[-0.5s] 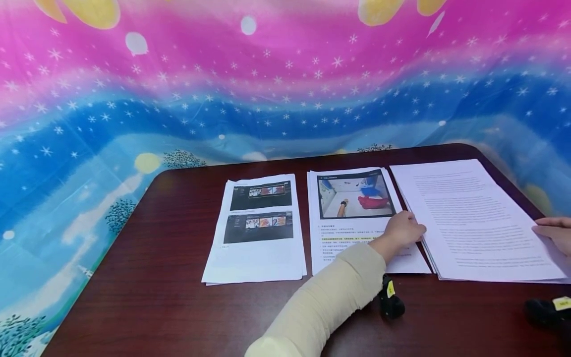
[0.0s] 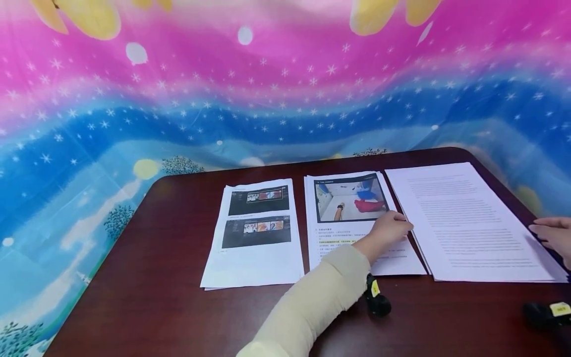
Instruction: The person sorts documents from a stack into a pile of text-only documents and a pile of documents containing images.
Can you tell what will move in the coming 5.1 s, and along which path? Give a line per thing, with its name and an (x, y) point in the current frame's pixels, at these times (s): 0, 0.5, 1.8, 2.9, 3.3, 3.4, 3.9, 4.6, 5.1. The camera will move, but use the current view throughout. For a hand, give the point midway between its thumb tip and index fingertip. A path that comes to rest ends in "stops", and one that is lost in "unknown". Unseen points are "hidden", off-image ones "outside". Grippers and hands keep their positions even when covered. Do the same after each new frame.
left hand: (414, 224) (393, 218) (313, 221) (240, 237) (219, 238) (217, 239) (211, 242) stops

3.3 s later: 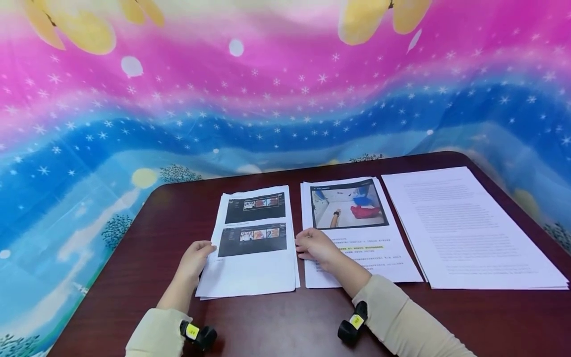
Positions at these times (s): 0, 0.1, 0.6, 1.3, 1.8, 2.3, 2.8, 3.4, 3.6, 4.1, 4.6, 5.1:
sheet with two dark screenshots: (252, 238) (253, 238) (251, 239) (246, 239) (246, 239) (248, 236) (262, 233) (282, 229) (292, 227) (312, 225) (332, 222) (348, 223)
left hand: (215, 245) (214, 247) (207, 250) (207, 250) (207, 246) (208, 243) (219, 241) (239, 236) (248, 235) (268, 232) (287, 229) (303, 230)
right hand: (299, 240) (298, 240) (294, 241) (292, 238) (289, 240) (294, 241) (309, 236) (331, 233) (341, 231) (362, 229) (383, 228) (401, 229)

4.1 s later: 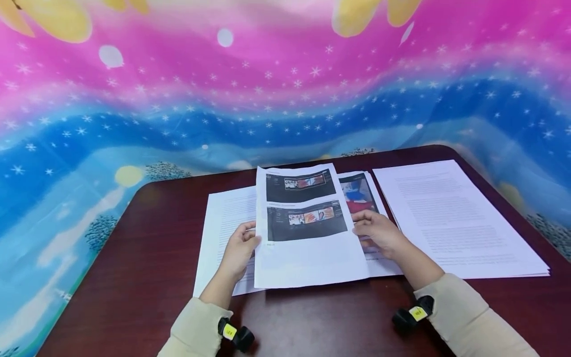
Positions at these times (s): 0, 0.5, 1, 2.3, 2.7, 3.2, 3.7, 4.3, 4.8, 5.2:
sheet with two dark screenshots: (306, 222) (327, 218) (342, 219) (349, 222) stops
left hand: (262, 230) (281, 226) (298, 227) (306, 228) (302, 230) (297, 231) (288, 233) (264, 239) (238, 246) (217, 251)
right hand: (356, 225) (377, 224) (393, 223) (398, 225) (399, 226) (400, 224) (379, 224) (342, 234) (314, 240) (300, 242)

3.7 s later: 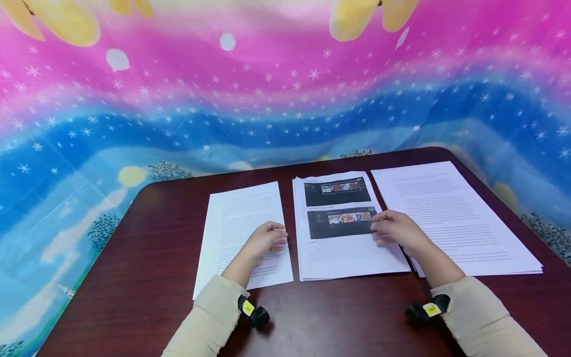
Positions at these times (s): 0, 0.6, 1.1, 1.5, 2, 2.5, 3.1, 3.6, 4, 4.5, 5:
text-only paper sheet: (244, 235) (244, 235) (244, 235) (244, 235) (244, 235) (247, 234) (247, 229) (247, 227) (246, 233) (257, 234) (277, 227)
left hand: (287, 232) (264, 237) (239, 244) (218, 249) (203, 249) (201, 249) (201, 253) (200, 252) (200, 251) (207, 247) (226, 241)
right hand: (376, 223) (339, 232) (313, 238) (299, 239) (295, 240) (291, 239) (287, 236) (288, 234) (285, 236) (296, 237) (319, 232)

